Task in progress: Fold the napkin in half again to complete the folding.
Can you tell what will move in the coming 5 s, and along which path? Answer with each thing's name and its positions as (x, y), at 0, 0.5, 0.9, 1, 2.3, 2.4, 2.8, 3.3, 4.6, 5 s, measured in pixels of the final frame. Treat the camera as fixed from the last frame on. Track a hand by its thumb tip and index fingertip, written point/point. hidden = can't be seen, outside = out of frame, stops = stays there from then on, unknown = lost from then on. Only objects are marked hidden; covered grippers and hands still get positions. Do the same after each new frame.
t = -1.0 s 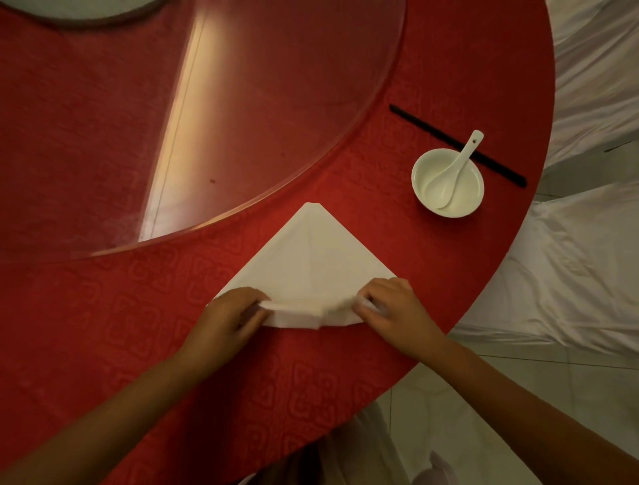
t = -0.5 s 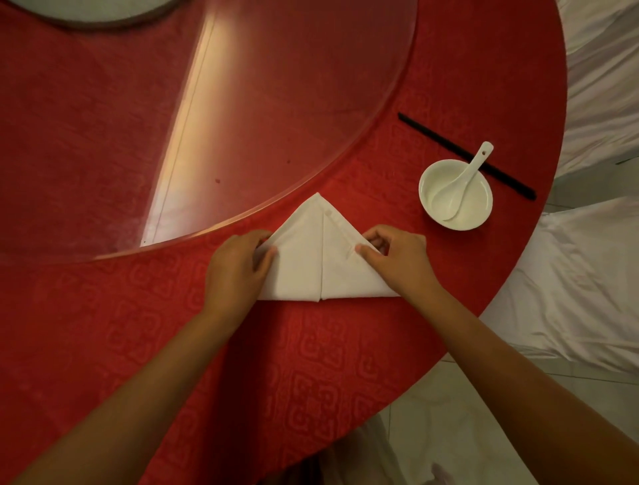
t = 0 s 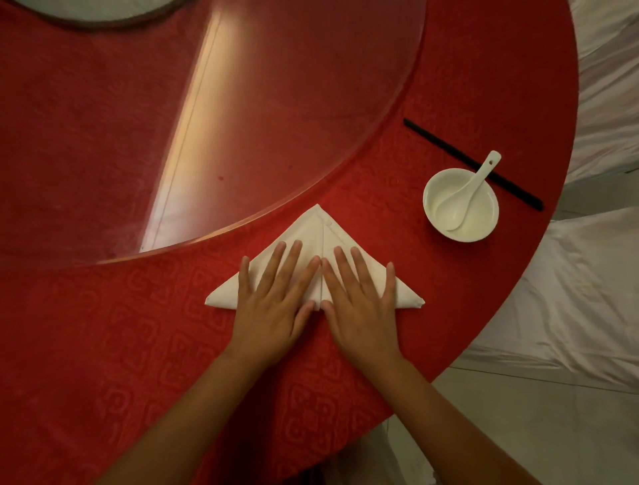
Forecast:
white cloth napkin: (318, 265) (317, 270) (320, 271) (322, 270) (332, 288) (326, 288) (321, 281) (309, 282) (305, 289) (325, 294)
left hand: (309, 297)/(310, 256) (288, 293)/(280, 252) (290, 298)/(279, 251) (325, 285)/(317, 236) (259, 304)/(260, 278) (252, 289)/(270, 288) (262, 316)/(273, 294) (296, 310)/(283, 267) (281, 325)/(271, 321) (298, 308)/(300, 308)
right hand: (327, 299)/(330, 258) (348, 288)/(361, 249) (377, 291)/(399, 255) (390, 292)/(411, 267) (374, 290)/(383, 291) (331, 303)/(340, 300) (286, 325)/(283, 316) (321, 279)/(317, 234) (323, 266)/(316, 237) (345, 275)/(341, 254)

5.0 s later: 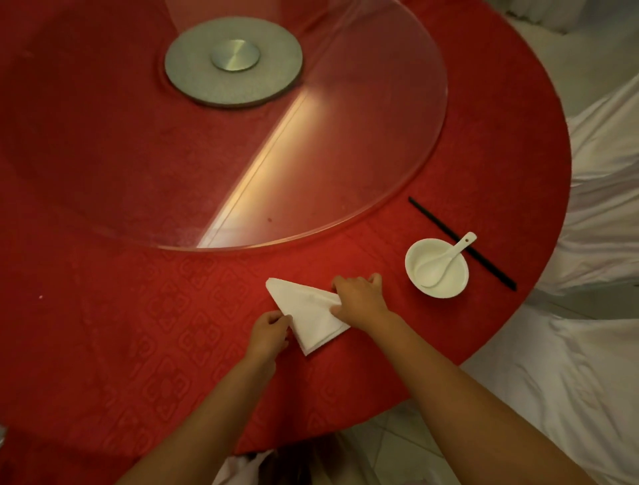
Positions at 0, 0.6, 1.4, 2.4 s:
white cloth napkin: (313, 312) (350, 318) (379, 318) (389, 313)
left hand: (289, 315)/(290, 316) (326, 297)/(332, 288) (350, 299)/(353, 302) (384, 332)/(384, 286)
right hand: (332, 301)/(334, 286) (374, 323)/(380, 313) (425, 344)/(432, 332) (400, 367)/(401, 337)

